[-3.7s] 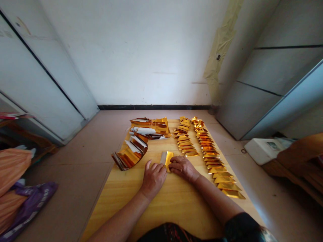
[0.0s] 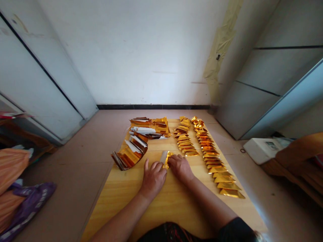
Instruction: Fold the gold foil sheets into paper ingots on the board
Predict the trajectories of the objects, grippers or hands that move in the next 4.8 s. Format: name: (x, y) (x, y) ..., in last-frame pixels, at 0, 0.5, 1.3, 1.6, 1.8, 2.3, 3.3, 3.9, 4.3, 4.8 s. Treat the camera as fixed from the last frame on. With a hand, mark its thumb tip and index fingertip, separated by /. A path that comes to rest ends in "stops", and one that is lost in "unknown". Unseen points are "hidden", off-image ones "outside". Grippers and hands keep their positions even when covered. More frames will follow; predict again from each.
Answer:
left hand: (165, 171)/(167, 171) (160, 165)/(162, 166) (163, 170)/(164, 165) (160, 166)/(162, 165) (160, 166)/(163, 165) (160, 166)/(162, 165) (163, 165)/(163, 166) (163, 165)/(163, 166) (162, 168)/(165, 166) (162, 170)/(165, 168)
right hand: (170, 163)/(169, 164) (168, 169)/(167, 170) (171, 167)/(169, 168) (169, 170)/(169, 171) (169, 168)/(169, 171) (168, 169)/(170, 171) (169, 169)/(170, 166) (171, 166)/(172, 169) (171, 164)/(171, 165) (172, 163)/(172, 166)

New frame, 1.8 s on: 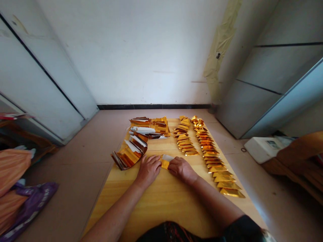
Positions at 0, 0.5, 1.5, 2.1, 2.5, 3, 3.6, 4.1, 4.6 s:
right hand: (168, 168)/(169, 171) (168, 168)/(169, 170) (169, 169)/(169, 166) (171, 166)/(172, 169) (171, 163)/(171, 165) (172, 163)/(172, 165) (169, 161)/(171, 162) stops

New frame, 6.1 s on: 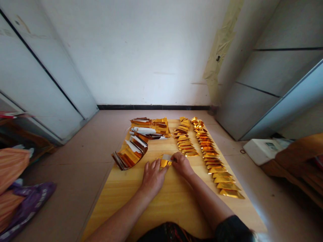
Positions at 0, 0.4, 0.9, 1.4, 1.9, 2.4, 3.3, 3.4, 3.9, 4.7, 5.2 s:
left hand: (163, 172)/(168, 166) (162, 171)/(168, 165) (161, 172)/(167, 167) (161, 170)/(164, 169) (161, 164)/(161, 165) (160, 164)/(161, 166) (161, 169)/(161, 167) (161, 169)/(161, 167) (161, 168)/(162, 166) (162, 168)/(163, 163) (162, 170)/(163, 165)
right hand: (175, 162)/(172, 161) (169, 162)/(171, 160) (169, 161)/(171, 159) (172, 159)/(171, 161) (169, 168)/(168, 171) (171, 172)/(167, 167) (169, 166)/(166, 168) (170, 167)/(165, 167) (167, 167)/(166, 168) (167, 168)/(164, 165) (171, 169)/(165, 171)

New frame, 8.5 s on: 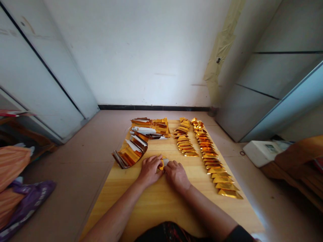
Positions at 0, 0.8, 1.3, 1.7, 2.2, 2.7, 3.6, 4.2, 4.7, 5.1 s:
gold foil sheet: (164, 163) (165, 162) (167, 163) (168, 163) (170, 162) (170, 161) stops
left hand: (161, 170)/(162, 167) (161, 171)/(165, 170) (159, 167)/(167, 164) (159, 170)/(166, 164) (165, 169)/(167, 165) (166, 165)/(165, 167) (164, 164)/(166, 165) (165, 160)/(164, 162) stops
right hand: (166, 171)/(165, 171) (165, 172)/(167, 174) (169, 170)/(169, 169) (173, 167)/(173, 168) (176, 165)/(175, 166) (174, 165)/(175, 166) (178, 163)/(176, 165) (178, 162)/(179, 163) stops

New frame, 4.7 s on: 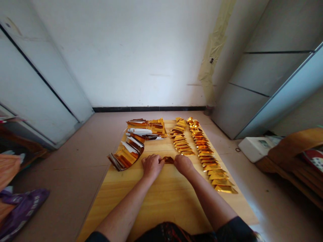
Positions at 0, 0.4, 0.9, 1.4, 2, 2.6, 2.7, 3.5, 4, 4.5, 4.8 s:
right hand: (176, 160)/(177, 160) (176, 160)/(177, 160) (176, 160)/(178, 160) (177, 161)/(177, 161) (175, 160)/(172, 163) (175, 160)/(172, 161) (174, 160)/(172, 162) (171, 162)/(171, 164) (172, 158)/(172, 162) stops

